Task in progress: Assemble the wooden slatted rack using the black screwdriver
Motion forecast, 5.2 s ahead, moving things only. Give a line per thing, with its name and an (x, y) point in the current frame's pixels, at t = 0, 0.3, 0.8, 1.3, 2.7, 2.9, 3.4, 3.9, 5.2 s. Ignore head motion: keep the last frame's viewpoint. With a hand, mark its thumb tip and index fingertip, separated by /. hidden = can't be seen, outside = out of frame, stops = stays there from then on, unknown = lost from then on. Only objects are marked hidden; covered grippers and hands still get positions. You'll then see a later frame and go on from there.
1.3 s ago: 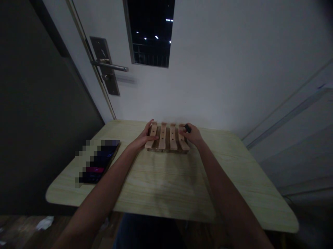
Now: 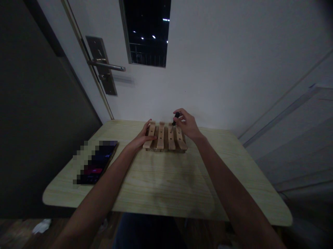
black screwdriver: (175, 121) (174, 121) (174, 122) (173, 121) (186, 123) stops
right hand: (173, 118)/(174, 115) (174, 119)/(171, 114) (174, 120)/(168, 117) (167, 119)/(170, 118) (184, 119)/(184, 120) (185, 119)/(184, 120) (185, 119)/(180, 114) (184, 117)/(179, 116) (185, 118)/(182, 114)

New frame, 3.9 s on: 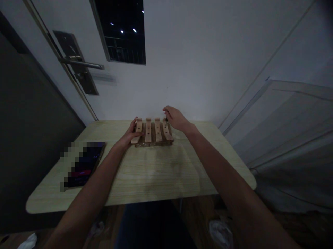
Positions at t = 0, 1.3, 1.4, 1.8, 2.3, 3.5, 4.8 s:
right hand: (167, 112)/(163, 112) (167, 113)/(165, 110) (167, 112)/(165, 109) (167, 114)/(164, 107) (166, 116)/(164, 108) (167, 117)/(168, 108) (167, 118)/(169, 106)

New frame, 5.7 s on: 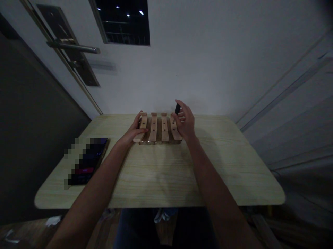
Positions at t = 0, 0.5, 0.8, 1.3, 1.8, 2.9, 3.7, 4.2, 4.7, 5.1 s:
black screwdriver: (176, 112) (174, 111) (176, 111) (177, 112) (178, 112) (176, 110) (178, 111) (179, 118) stops
right hand: (174, 113)/(177, 101) (175, 113)/(176, 100) (173, 114)/(176, 101) (171, 115)/(177, 101) (174, 113)/(177, 100) (174, 115)/(179, 100) (174, 113)/(181, 98) (176, 122)/(181, 108) (175, 120)/(177, 108) (175, 118)/(174, 106)

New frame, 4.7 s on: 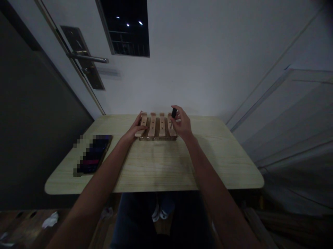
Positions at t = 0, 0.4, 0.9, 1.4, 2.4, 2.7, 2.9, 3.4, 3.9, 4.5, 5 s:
left hand: (147, 128)/(143, 111) (146, 128)/(143, 111) (145, 126)/(144, 114) (143, 125)/(144, 116) (138, 120)/(143, 121) (140, 121)/(141, 123) (142, 122)/(141, 123) stops
right hand: (170, 118)/(172, 107) (170, 116)/(170, 106) (175, 114)/(171, 107) (175, 115)/(169, 107) (170, 113)/(167, 110) (173, 112)/(168, 107) (171, 113)/(168, 109) (171, 113)/(166, 106) (171, 113)/(169, 108) (172, 111)/(169, 107) (170, 114)/(168, 107)

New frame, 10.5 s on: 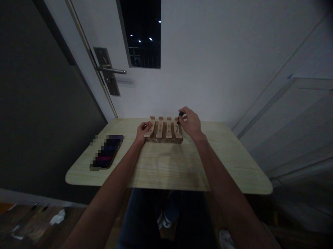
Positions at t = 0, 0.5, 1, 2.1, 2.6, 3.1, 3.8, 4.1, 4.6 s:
right hand: (181, 117)/(178, 112) (178, 117)/(180, 116) (178, 118)/(182, 115) (175, 116)/(178, 122) (177, 122)/(179, 120) (177, 122)/(177, 113) (176, 120)/(178, 116) (172, 116)/(178, 115) (176, 114)/(181, 117)

